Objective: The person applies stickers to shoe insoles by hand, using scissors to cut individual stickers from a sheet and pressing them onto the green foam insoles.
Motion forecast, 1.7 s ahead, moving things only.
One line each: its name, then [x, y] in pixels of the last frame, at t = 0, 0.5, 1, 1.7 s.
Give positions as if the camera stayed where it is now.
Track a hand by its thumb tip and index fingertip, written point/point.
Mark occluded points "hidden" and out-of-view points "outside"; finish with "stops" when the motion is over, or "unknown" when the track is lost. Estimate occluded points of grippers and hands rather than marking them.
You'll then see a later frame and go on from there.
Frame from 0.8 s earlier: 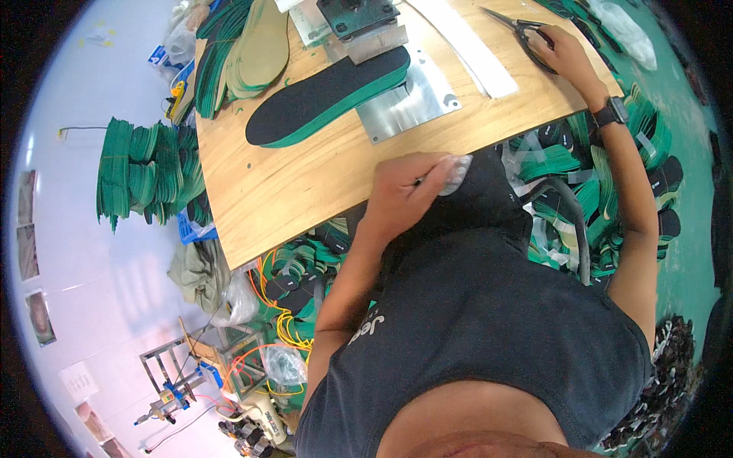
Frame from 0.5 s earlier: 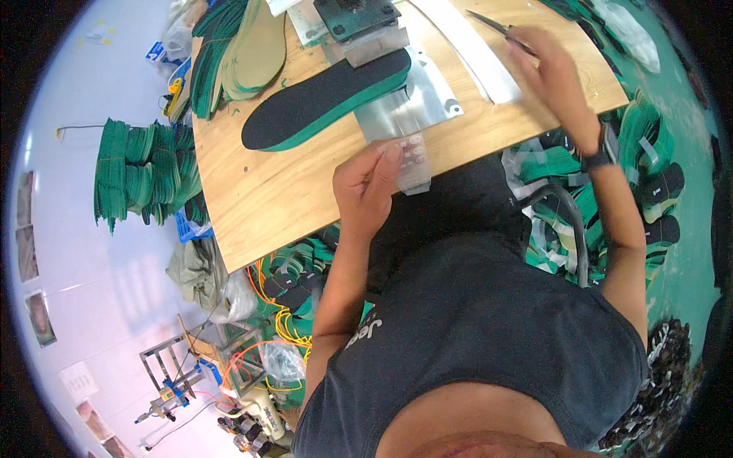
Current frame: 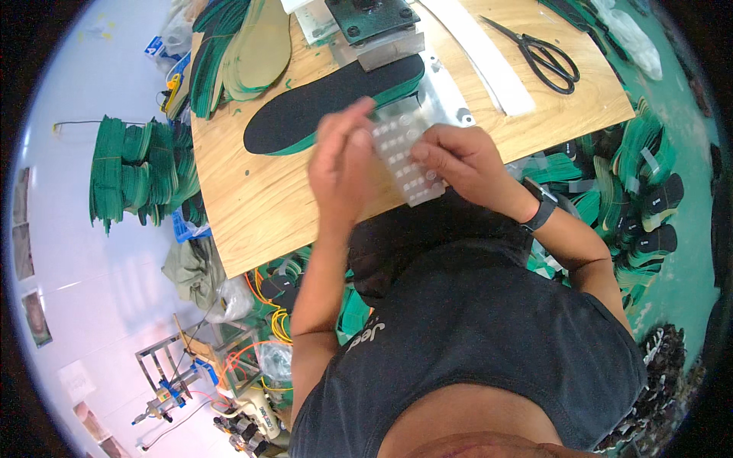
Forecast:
clear sticker sheet with white labels: [408, 156] [426, 127] [429, 130] [429, 134]
left hand: [364, 130]/[367, 109] [369, 105]/[343, 63] stops
right hand: [420, 151]/[422, 157] [417, 82]/[421, 97] [415, 76]/[418, 90] [415, 76]/[416, 91]

